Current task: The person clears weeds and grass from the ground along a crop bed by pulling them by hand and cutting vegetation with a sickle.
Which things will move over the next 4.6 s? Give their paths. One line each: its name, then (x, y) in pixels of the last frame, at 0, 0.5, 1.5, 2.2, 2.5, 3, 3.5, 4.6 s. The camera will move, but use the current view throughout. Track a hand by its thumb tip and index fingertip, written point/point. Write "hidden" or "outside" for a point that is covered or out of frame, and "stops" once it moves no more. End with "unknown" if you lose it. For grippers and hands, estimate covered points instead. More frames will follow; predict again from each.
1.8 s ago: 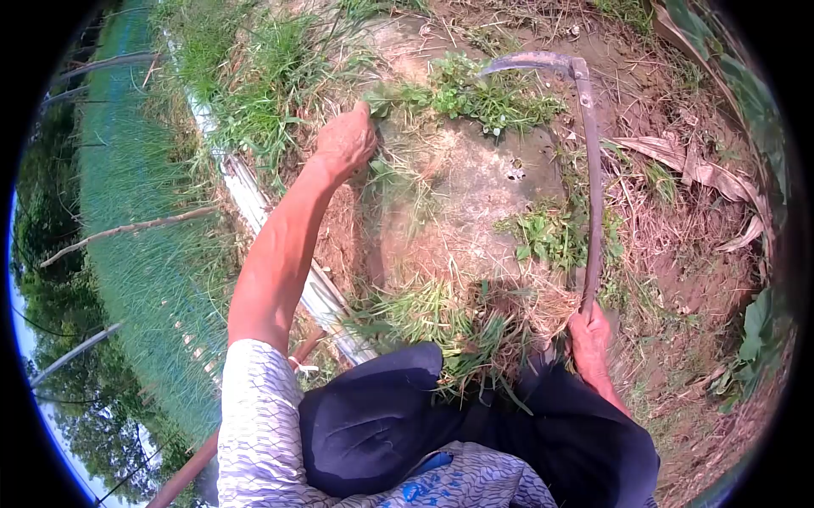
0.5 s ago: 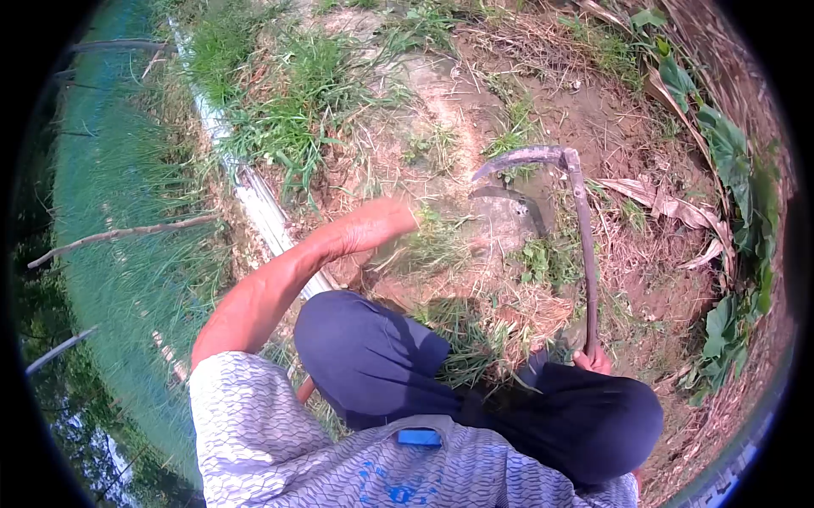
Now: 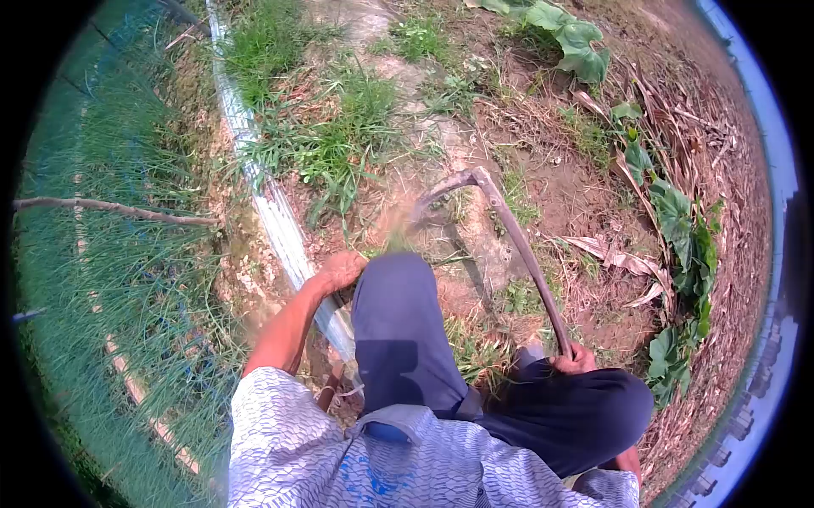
sickle with long wooden handle: (511, 229) (495, 155) (544, 122) (478, 140) (479, 118) (436, 127) (440, 133) (455, 196)
bunch of leafy weeds: (392, 239) (317, 239) (422, 152) hidden hidden hidden hidden hidden
left hand: (362, 264)/(357, 271) (310, 240)/(306, 251) (420, 129)/(414, 113) (384, 157)/(388, 144) (392, 115)/(400, 93) (370, 107)/(363, 106) (365, 144)/(367, 130) (338, 160)/(340, 152)
right hand: (554, 356)/(561, 352) (527, 263)/(528, 264) (540, 235)/(543, 237) (512, 236)/(512, 238) (499, 206)/(499, 211) (490, 200)/(493, 206) (492, 216)/(497, 219) (510, 277)/(515, 276)

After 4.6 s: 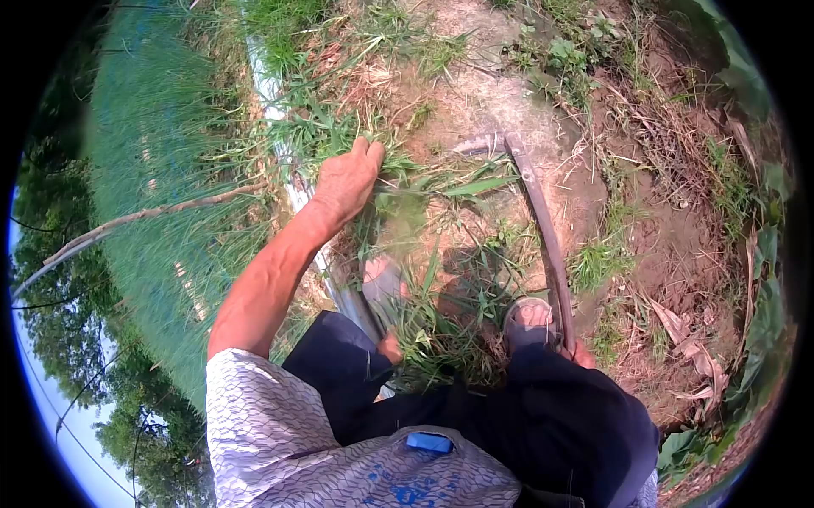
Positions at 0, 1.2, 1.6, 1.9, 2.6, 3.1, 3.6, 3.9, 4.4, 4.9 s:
sickle with long wooden handle: (539, 210) (569, 133) (540, 213) (481, 180) (539, 218) (576, 169) (566, 147) (565, 59) (524, 90) (459, 59)
bunch of broad-bladed grass: (350, 142) (366, 161) (343, 164) (335, 156) (347, 159) (380, 170) (435, 307) stops
left hand: (368, 164)/(371, 155) (363, 189)/(359, 183) (320, 179)/(322, 175) (300, 174)/(302, 167) (311, 188)/(323, 156) (359, 179)/(374, 159) (449, 276)/(453, 247) (398, 68)/(385, 42) (382, 57)/(370, 67) (319, 180)/(312, 169)
right hand: (558, 342)/(568, 338) (564, 306)/(571, 303) (566, 327)/(570, 322) (537, 315)/(550, 309) (570, 356)/(580, 357) (574, 329)/(580, 328) (579, 313)/(583, 313) (575, 225)/(576, 238) (572, 234)/(578, 234) (529, 203)/(539, 200)

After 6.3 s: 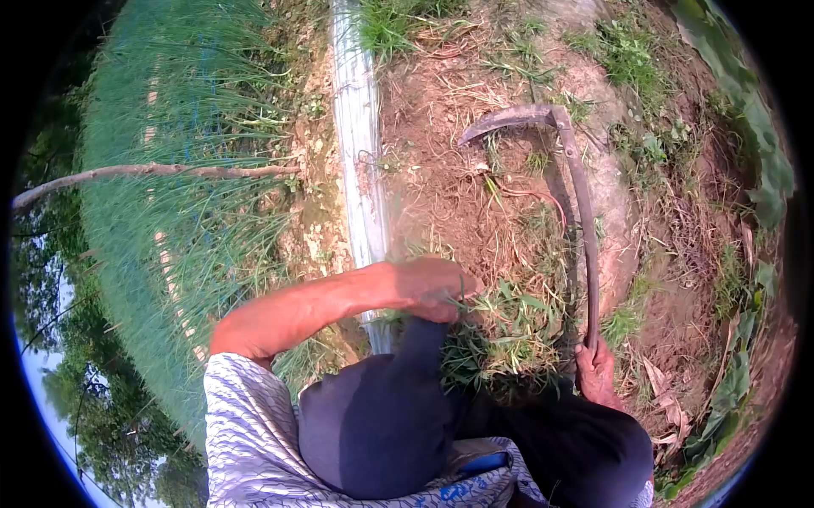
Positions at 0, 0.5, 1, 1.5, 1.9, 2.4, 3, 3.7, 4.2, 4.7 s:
sickle with long wooden handle: (581, 190) (597, 266) (622, 133) (664, 218) (686, 194) (571, 25) outside (617, 47) (624, 99) (574, 0)
small clump of pale-stemmed weeds: (509, 311) (512, 182) (545, 177) (571, 141) hidden hidden hidden hidden hidden hidden
left hand: (450, 292)/(452, 278) (473, 172)/(487, 144) (503, 153)/(510, 144) (532, 164)/(566, 125) (471, 257)/(503, 225) (433, 166)/(434, 159) (521, 196)/(517, 171) outside (552, 56)/(545, 46) outside
right hand: (579, 344)/(584, 344) (586, 377)/(588, 375) (620, 270)/(618, 275) (615, 348)/(608, 353) (633, 365)/(633, 365) (638, 204)/(638, 210) (641, 117)/(643, 124) (643, 159)/(637, 170) (649, 215)/(641, 226) (615, 85)/(616, 108)

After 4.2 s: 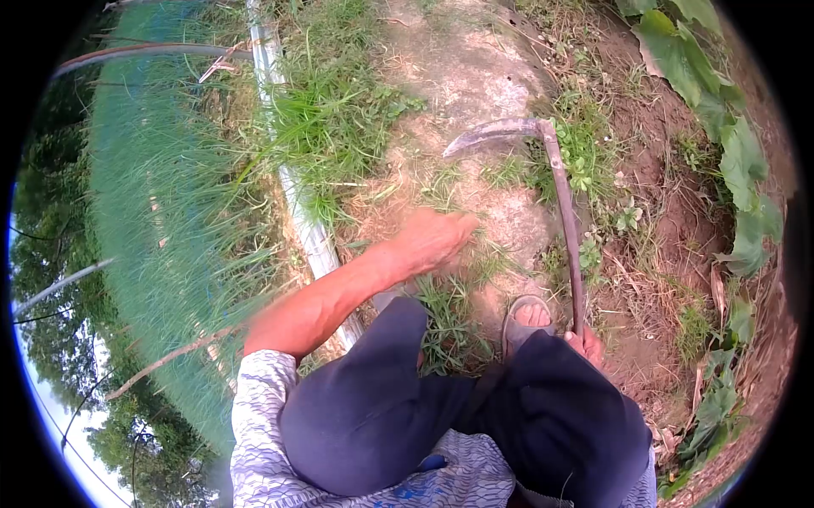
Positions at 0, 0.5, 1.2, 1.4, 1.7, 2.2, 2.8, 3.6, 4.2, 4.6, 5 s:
sickle with long wooden handle: (563, 197) (496, 108) (486, 121) (504, 187) (540, 135) (446, 97) (395, 94) (423, 106) (478, 175) (453, 162) (419, 109)
bunch of bright green thin grass: (324, 127) (324, 127) (324, 127) (324, 127) (324, 127) (297, 110) (293, 118) (312, 149) (363, 187) (351, 196) (321, 154)
left hand: (460, 226)/(453, 216) (373, 120)/(361, 106) (361, 156)/(356, 148) (382, 202)/(372, 203) (376, 161)/(369, 158) (326, 118)/(322, 119) (312, 121)/(305, 105) (318, 163)/(308, 160) (344, 190)/(327, 189) (332, 219)/(323, 210) (305, 164)/(299, 152)
right hand: (570, 328)/(570, 328) (531, 232)/(539, 240) (527, 261)/(540, 260) (549, 324)/(561, 321) (578, 293)/(589, 292) (503, 222)/(523, 222) (451, 202)/(473, 203) (481, 236)/(501, 234) (532, 301)/(548, 298) (513, 287)/(532, 286) (471, 240)/(489, 241)

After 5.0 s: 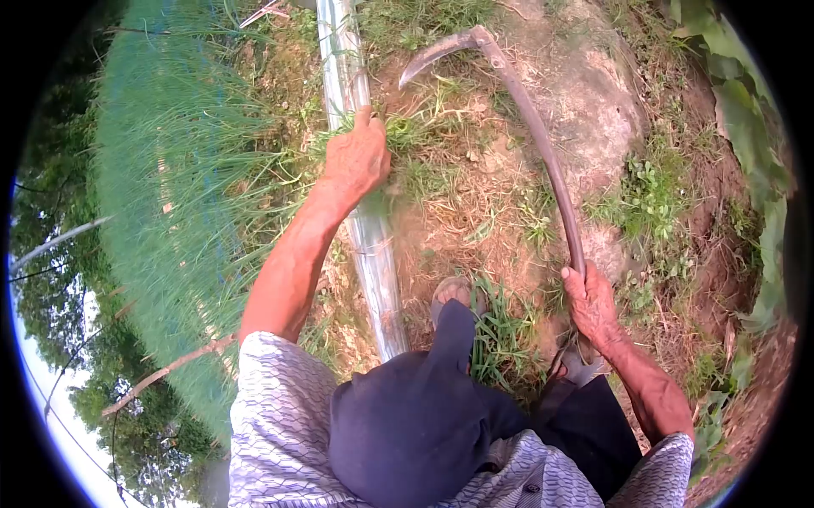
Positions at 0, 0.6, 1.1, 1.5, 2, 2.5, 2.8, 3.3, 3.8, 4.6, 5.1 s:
sickle with long wooden handle: (532, 117) (576, 203) (528, 213) (525, 219) (509, 208) (515, 215) (532, 205) (503, 212) (562, 185) (501, 213) (558, 180)
bunch of bright green thin grass: (394, 137) (408, 202) (427, 200) (425, 203) (411, 227) (419, 214) (430, 240) (421, 210) (480, 280) (424, 203) (462, 207)
left hand: (383, 149)/(376, 132) (440, 268)/(429, 252) (386, 204)/(384, 190) (383, 217)/(384, 204) (392, 247)/(389, 223) (395, 247)/(393, 231) (406, 265)/(411, 238) (380, 216)/(392, 193) (442, 290)/(452, 270) (405, 229)/(392, 221) (433, 222)/(431, 199)
right hand: (568, 275)/(577, 276) (606, 338)/(614, 335) (577, 343)/(587, 337) (576, 350)/(588, 346) (555, 341)/(566, 336) (559, 355)/(570, 349) (574, 355)/(585, 350) (552, 349)/(562, 341) (590, 344)/(597, 344) (560, 348)/(572, 342) (591, 326)/(599, 326)

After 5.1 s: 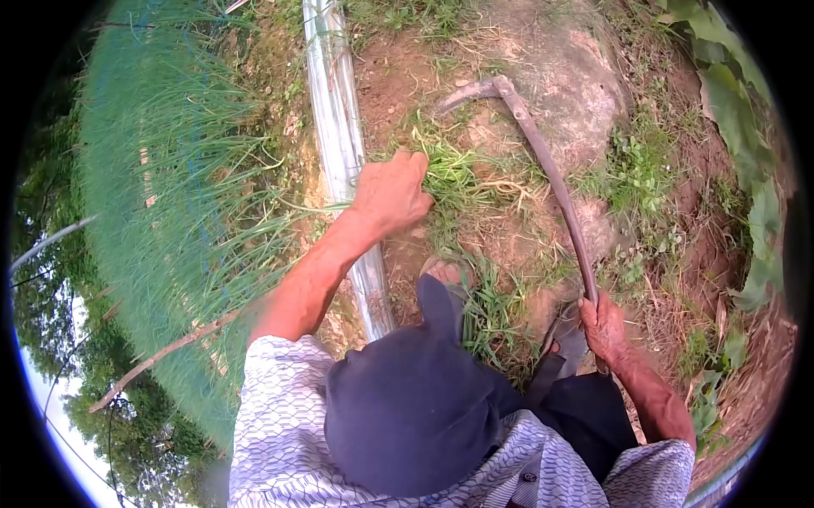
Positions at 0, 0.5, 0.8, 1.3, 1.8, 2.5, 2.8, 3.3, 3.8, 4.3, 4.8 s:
sickle with long wooden handle: (543, 155) (564, 190) (628, 272) (666, 246) (668, 214) (596, 81) outside (263, 28) (184, 95) (189, 193) (162, 271)
bunch of bright green thin grass: (448, 175) (439, 153) (522, 317) (563, 202) (503, 131) (420, 140) (424, 122) stops
left hand: (418, 195)/(416, 172) (411, 181)/(414, 153) (488, 306)/(497, 287) (518, 208)/(518, 166) (452, 128)/(447, 125) (393, 150)/(388, 140) (391, 140)/(391, 123) (217, 4)/outside (137, 106)/(175, 102) (126, 219)/(166, 211) (162, 241)/(199, 225)
right hand: (583, 300)/(591, 300) (605, 325)/(612, 323) (623, 396)/(625, 392) (626, 374)/(622, 374) (631, 359)/(626, 364) (654, 287)/(660, 293) (675, 200)/(688, 206) (496, 37)/(499, 54) (559, 40)/(570, 35) outside (504, 3)/outside

